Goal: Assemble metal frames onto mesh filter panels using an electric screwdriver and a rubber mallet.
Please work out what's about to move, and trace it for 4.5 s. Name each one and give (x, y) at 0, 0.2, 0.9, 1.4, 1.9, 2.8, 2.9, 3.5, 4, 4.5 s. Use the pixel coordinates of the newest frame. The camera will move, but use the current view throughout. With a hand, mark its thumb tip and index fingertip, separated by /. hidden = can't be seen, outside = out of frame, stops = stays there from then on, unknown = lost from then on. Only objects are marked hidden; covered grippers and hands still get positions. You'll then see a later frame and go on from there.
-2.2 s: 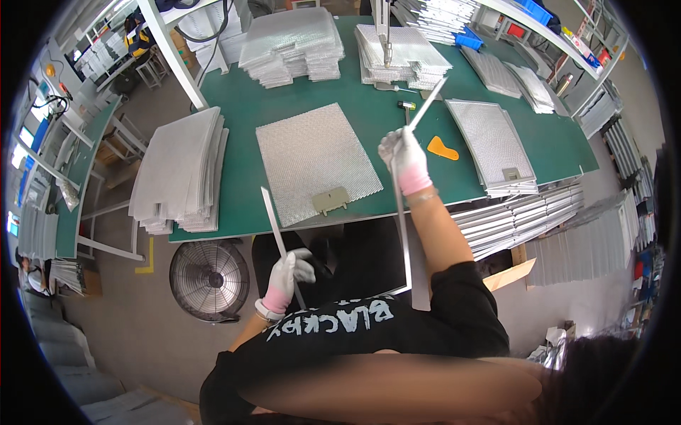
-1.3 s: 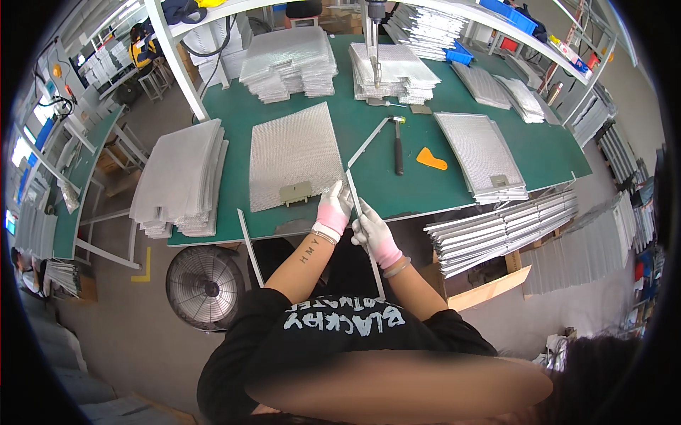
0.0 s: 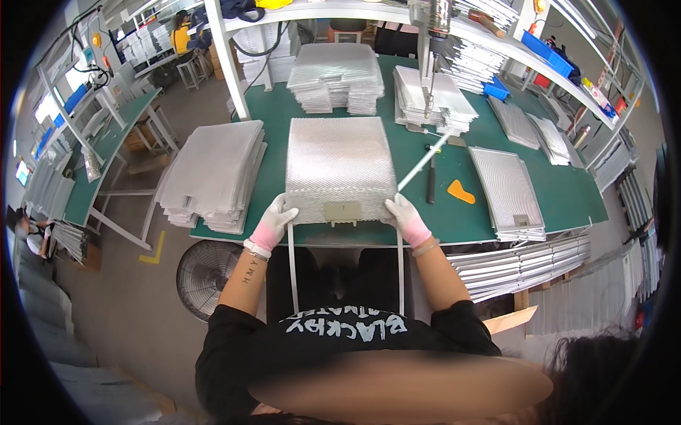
mesh filter panel with latch: (339, 170) (352, 158) (289, 111) (349, 55) (345, 136) (344, 175) (343, 177) (334, 163) (341, 167) (290, 206)
bent aluminium frame: (400, 255) (409, 257) (389, 235) (408, 191) (412, 187) (411, 193) (410, 191) (404, 177) (411, 184) (307, 151)
left hand: (297, 207)/(299, 192) (301, 203)/(297, 191) (214, 218)/(220, 198) (286, 151)/(281, 135) (281, 167)/(282, 141) (289, 186)/(288, 172) (290, 186)/(289, 171) (268, 161)/(268, 156) (259, 169)/(264, 164) (231, 157)/(252, 142)
right hand: (386, 200)/(384, 200) (401, 201)/(395, 196) (379, 190)/(376, 166) (404, 147)/(415, 158) (410, 160)/(413, 153) (401, 180)/(399, 171) (400, 181)/(399, 171) (424, 154)/(419, 150) (405, 164)/(403, 157) (253, 277)/(243, 244)

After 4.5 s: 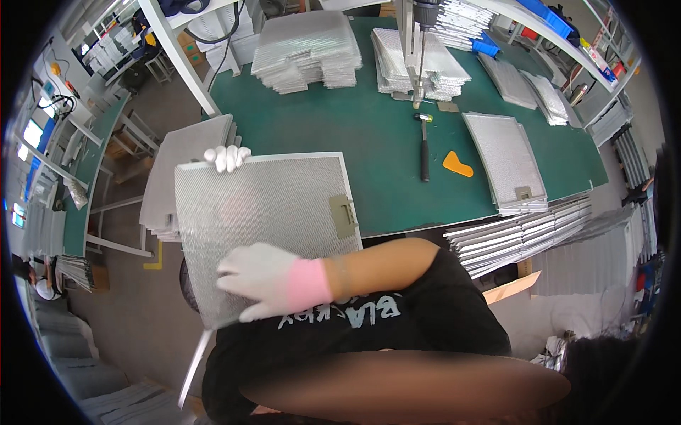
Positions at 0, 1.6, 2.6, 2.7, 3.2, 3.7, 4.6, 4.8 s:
mesh filter panel with latch: (266, 223) (259, 248) (246, 152) (269, 141) (323, 188) (349, 275) (351, 286) (353, 286)
bent aluminium frame: (271, 157) (260, 173) (290, 138) (332, 114) (402, 185) (413, 231) (420, 245) (421, 241)
left hand: (193, 179)/(210, 159) (174, 200)/(185, 186) (181, 163)/(173, 153) (195, 161)/(187, 148) (243, 191)/(242, 179) (287, 304)/(312, 289) (381, 211)/(381, 209) (382, 211)/(382, 208)
right hand: (245, 308)/(226, 279) (358, 250)/(340, 237) (328, 186)/(323, 156) (339, 163)/(352, 125) (411, 150)/(408, 143) (440, 291)/(441, 282) (442, 298)/(445, 287) (444, 294)/(445, 285)

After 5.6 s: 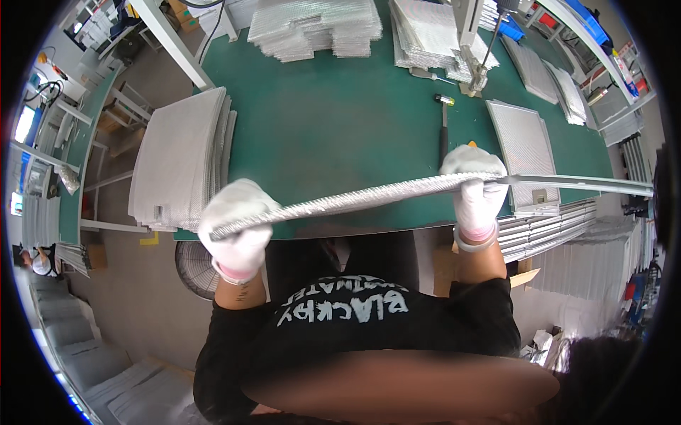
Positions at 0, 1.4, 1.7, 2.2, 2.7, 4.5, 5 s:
mesh filter panel with latch: (356, 199) (325, 184) (327, 190) (307, 187) (306, 190) (308, 190) (330, 187)
bent aluminium frame: (458, 186) (313, 134) (296, 145) (272, 142) (266, 133) (334, 152) (315, 143)
left hand: (275, 222)/(267, 209) (265, 159)/(261, 145) (272, 170)/(267, 161) (263, 153)/(212, 139) (237, 148)/(214, 131) (226, 182)/(211, 169) (226, 170)/(208, 156)
right hand: (462, 179)/(452, 176) (409, 144)/(354, 112) (341, 163)/(285, 134) (341, 154)/(277, 134) (334, 147)/(271, 125) (214, 348)/(210, 340) (376, 155)/(364, 139)

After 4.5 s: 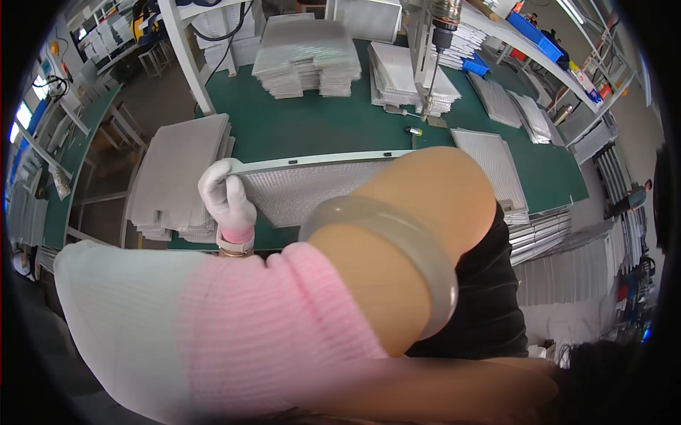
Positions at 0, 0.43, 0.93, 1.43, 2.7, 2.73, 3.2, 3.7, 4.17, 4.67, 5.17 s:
mesh filter panel with latch: (303, 189) (320, 190) (303, 169) (297, 156) (288, 156) (286, 157) (289, 155) stops
bent aluminium frame: (325, 158) (309, 153) (288, 144) (298, 132) (290, 131) (288, 131) (292, 130) (290, 130) (290, 133) (291, 125) (289, 124)
black-handled rubber mallet: (413, 138) (413, 138) (412, 151) (431, 193) (448, 138) (464, 126) (432, 151) (425, 176) (410, 196) stops
orange electric screwdriver with screw feeder: (444, 21) (444, 21) (444, 21) (444, 21) (444, 21) (444, 21) (444, 21) (444, 21) (444, 21) (470, 28) (451, 17)
left hand: (235, 179)/(225, 164) (235, 171)/(224, 155) (378, 152)/(385, 149) (375, 148)/(375, 139) (381, 155)/(372, 130) (381, 155)/(371, 130) (385, 156)/(373, 129) (390, 156)/(371, 139) (386, 155)/(369, 160) (388, 148)/(371, 152) (389, 147)/(385, 142)
right hand: (220, 294)/(219, 285) (358, 143)/(350, 134) (408, 169)/(416, 161) (421, 202)/(404, 197) (469, 177)/(462, 140) (479, 171)/(475, 132) (462, 183)/(462, 142) (435, 198)/(431, 172) (473, 3)/outside outside outside

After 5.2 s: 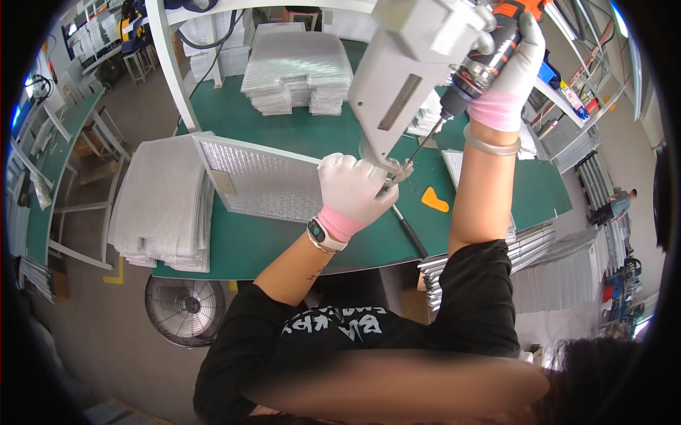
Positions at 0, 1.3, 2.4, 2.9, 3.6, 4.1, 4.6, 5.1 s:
mesh filter panel with latch: (283, 183) (276, 180) (280, 190) (285, 250) (344, 297) (348, 301) (352, 305) (330, 284)
bent aluminium frame: (283, 152) (271, 147) (278, 165) (339, 230) (344, 279) (352, 288) (356, 294) (329, 254)
orange electric screwdriver with screw feeder: (484, 62) (421, 61) (455, 50) (465, 80) (410, 156) (393, 188) (398, 208) (450, 107)
left hand: (388, 178)/(384, 174) (385, 187)/(382, 172) (377, 201)/(368, 199) (279, 326)/(284, 309) (341, 283)/(336, 270) (344, 293)/(343, 275) (348, 293)/(350, 278) (325, 261)/(315, 250)
right hand: (529, 12)/outside (456, 47)/(366, 41) (494, 14)/(464, 2) (486, 48)/(456, 39) (430, 137)/(393, 92) (396, 197)/(367, 153) (404, 224)/(371, 188) (471, 79)/(442, 59)

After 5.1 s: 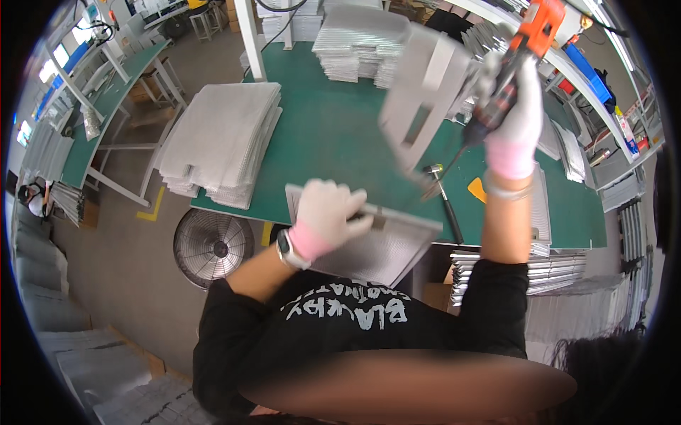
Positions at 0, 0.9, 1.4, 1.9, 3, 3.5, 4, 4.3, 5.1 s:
mesh filter panel with latch: (364, 240) (368, 165) (367, 150) (380, 143) (362, 134) (353, 132) (384, 227) (493, 212) (526, 198)
bent aluminium frame: (370, 209) (437, 146) (377, 120) (390, 106) (377, 107) (370, 106) (403, 190) (539, 205) (551, 204)
black-handled rubber mallet: (447, 204) (447, 204) (447, 204) (464, 202) (552, 200) (481, 193) (457, 170) stops
orange electric screwdriver with screw feeder: (505, 85) (497, 35) stops
notched mesh sheet: (218, 136) (218, 136) (218, 136) (218, 136) (218, 136) (218, 136) (218, 136) (218, 136) (219, 103)
left hand: (365, 215)/(358, 203) (356, 74)/(337, 75) (397, 148)/(410, 134) (439, 148)/(433, 141) (445, 169)/(451, 130) (437, 175)/(441, 152) (300, 157)/(327, 218) (205, 159)/(186, 144) (208, 175)/(187, 149)
right hand: (524, 57)/(501, 39) (400, 243)/(384, 211) (392, 191)/(399, 175) (458, 210)/(452, 201) (528, 230)/(544, 188) (480, 219)/(483, 192) (445, 239)/(444, 233) (528, 255)/(532, 249) (504, 225)/(521, 217)

